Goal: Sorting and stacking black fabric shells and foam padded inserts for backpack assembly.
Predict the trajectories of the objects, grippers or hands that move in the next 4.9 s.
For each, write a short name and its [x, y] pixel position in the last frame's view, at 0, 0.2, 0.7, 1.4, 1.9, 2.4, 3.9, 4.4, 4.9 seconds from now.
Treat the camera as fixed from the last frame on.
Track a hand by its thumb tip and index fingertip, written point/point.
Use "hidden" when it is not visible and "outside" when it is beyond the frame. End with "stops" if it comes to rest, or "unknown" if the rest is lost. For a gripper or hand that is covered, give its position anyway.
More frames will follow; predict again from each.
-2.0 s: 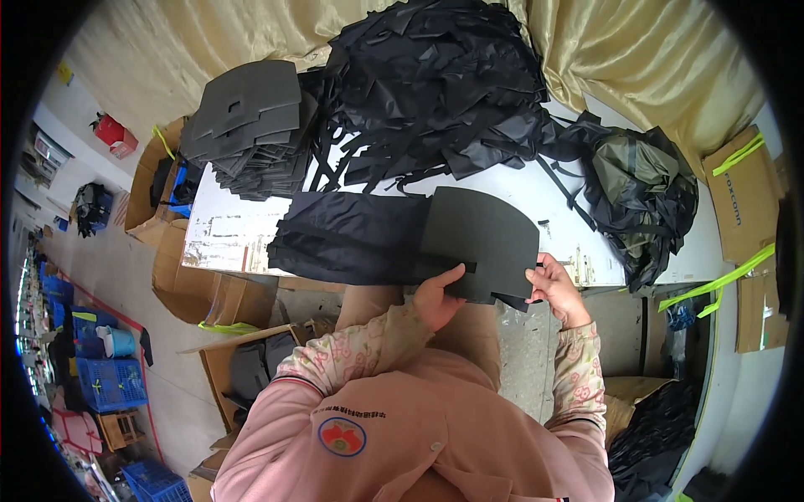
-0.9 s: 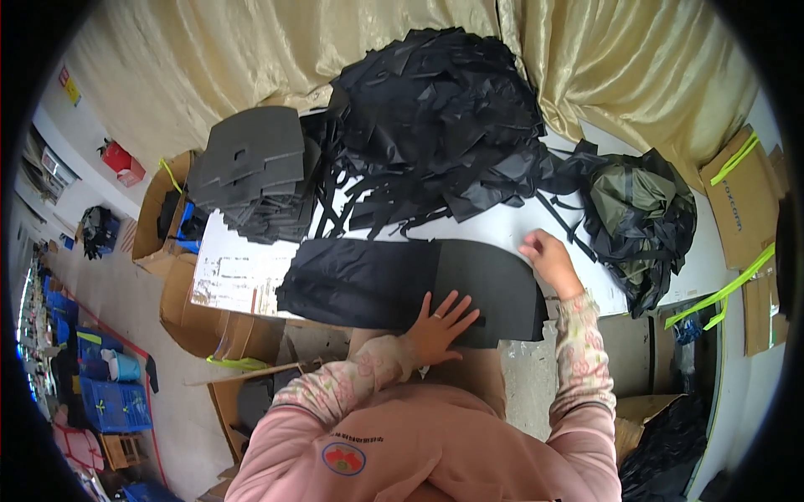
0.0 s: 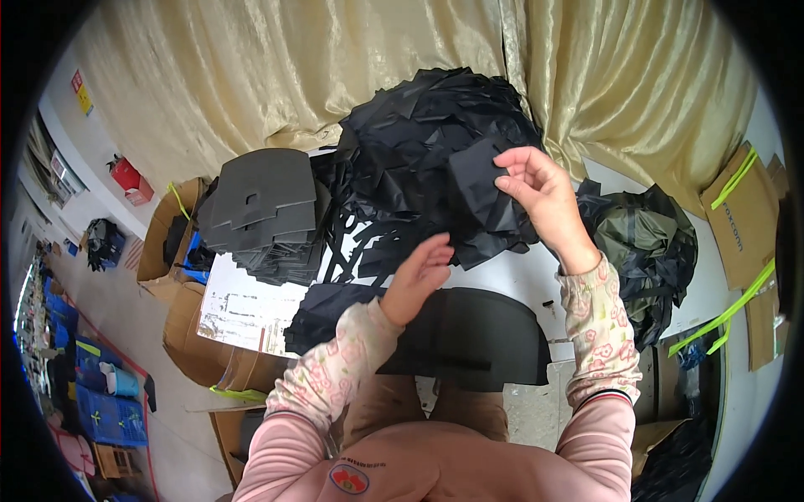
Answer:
black fabric shell with strap: [475, 198] [437, 214] [415, 258] [499, 234] [437, 315] [425, 335] [408, 340] stops
dark gray foam insert: [263, 191] [263, 191] [263, 191] [263, 191] [263, 191] [263, 191] [390, 229] [423, 286] [438, 304]
left hand: [448, 273]/[450, 244] [446, 240]/[450, 213] [410, 223]/[421, 190] [365, 272]/[359, 261] [298, 319]/[302, 310] [325, 338]/[327, 320] [344, 287]/[340, 256] [387, 322]/[399, 292] [358, 362]/[363, 301]
right hand: [499, 185]/[499, 166] [466, 217]/[469, 187] [452, 230]/[420, 191] [626, 166]/[627, 162] [562, 342]/[563, 340] [482, 401]/[476, 359] [397, 312]/[398, 307] [417, 324]/[417, 318] [491, 328]/[484, 300]

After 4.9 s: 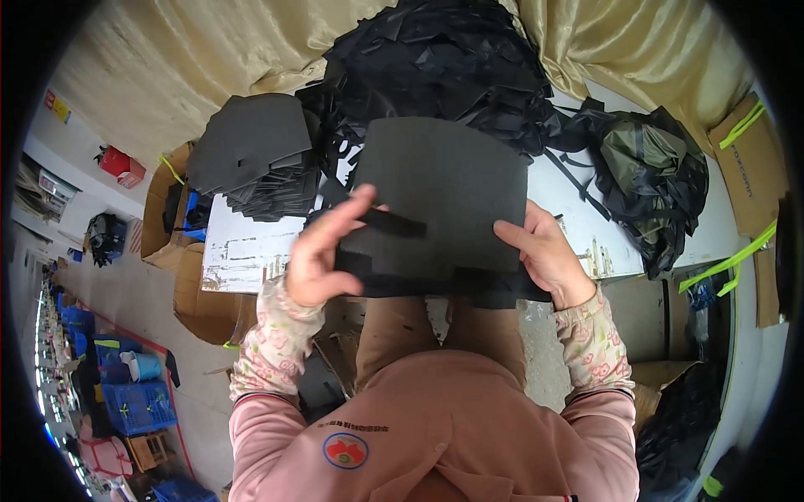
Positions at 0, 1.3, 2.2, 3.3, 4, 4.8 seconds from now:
dark gray foam insert: [440, 201] [498, 252] stops
black fabric shell with strap: hidden hidden hidden [438, 115] [459, 105] [485, 148]
left hand: [356, 270]/[357, 202] [482, 284]/[485, 276] [478, 329]/[502, 282] [449, 152]/[436, 127] [466, 185]/[442, 138] [301, 220]/[297, 216]
right hand: [500, 230]/[491, 202] [536, 272]/[545, 257] [501, 167]/[500, 151] [451, 69]/[435, 53] [418, 17]/outside [633, 154]/[624, 144]

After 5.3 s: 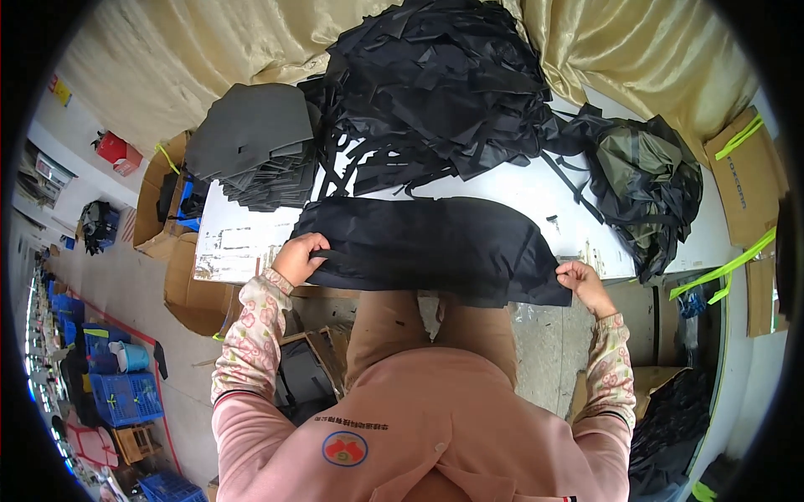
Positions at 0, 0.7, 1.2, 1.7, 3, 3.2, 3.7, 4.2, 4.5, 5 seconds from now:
black fabric shell with strap: [427, 247] [410, 245] [402, 240] stops
dark gray foam insert: [250, 128] [250, 128] [250, 128] [250, 128] [409, 166] [418, 185] [482, 250] [484, 250] [483, 248] [492, 250]
left hand: [319, 261]/[323, 250] [297, 265]/[299, 254] [280, 229]/[297, 210] [255, 184]/[247, 146] [343, 212]/[379, 186] [343, 244]/[340, 185] [245, 247]/[242, 240] [444, 291]/[462, 302] [468, 278]/[476, 273] [470, 324]/[482, 330]
right hand: [560, 280]/[558, 275] [506, 283]/[505, 244] [455, 290]/[448, 235] [390, 225]/[381, 221] [486, 226]/[459, 181] [492, 225]/[483, 206] [529, 271]/[531, 261] [539, 263]/[537, 253] [535, 268]/[536, 257] [540, 270]/[544, 260]

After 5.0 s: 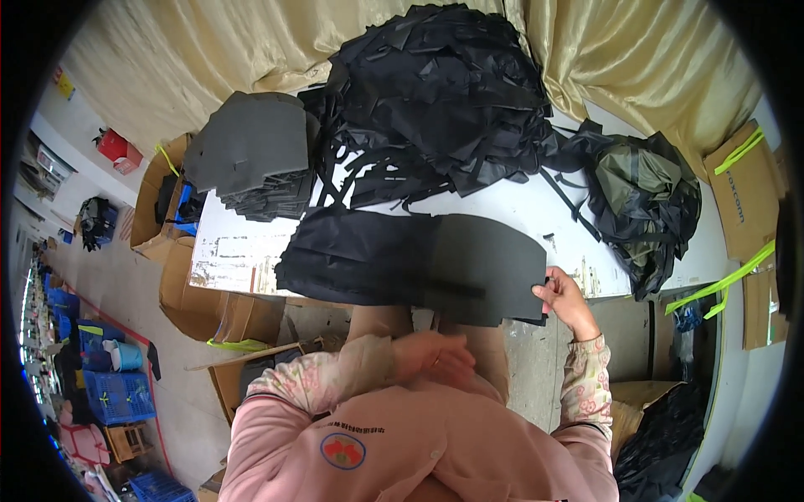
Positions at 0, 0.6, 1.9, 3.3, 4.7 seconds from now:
black fabric shell with strap: hidden hidden [365, 187] [422, 262] [380, 268]
left hand: [463, 342]/[476, 348] [436, 302]/[443, 278] [322, 240]/[302, 220] [319, 275]/[325, 268] [267, 213]/[278, 206]
right hand: [536, 289]/[541, 279] [461, 172]/[460, 164] [408, 147]/[419, 150] [529, 299]/[537, 273] [343, 215]/[327, 203]

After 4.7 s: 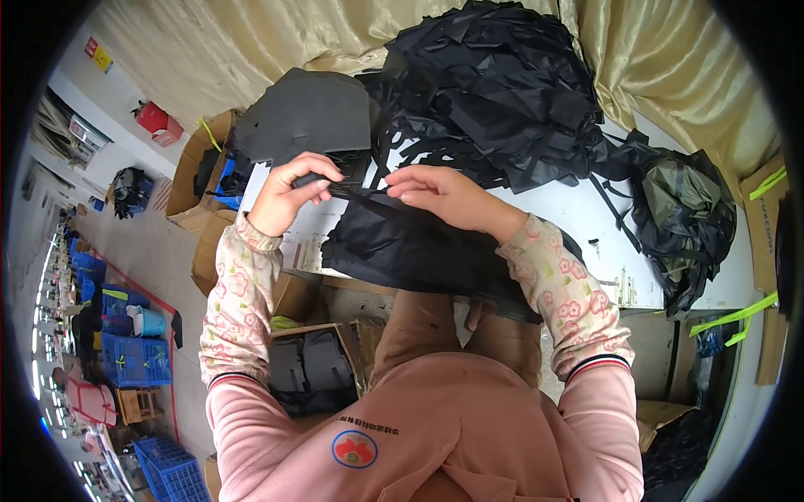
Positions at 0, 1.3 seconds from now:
dark gray foam insert: [306, 115] [336, 89]
left hand: [327, 188]/[340, 182] [303, 145]/[306, 121]

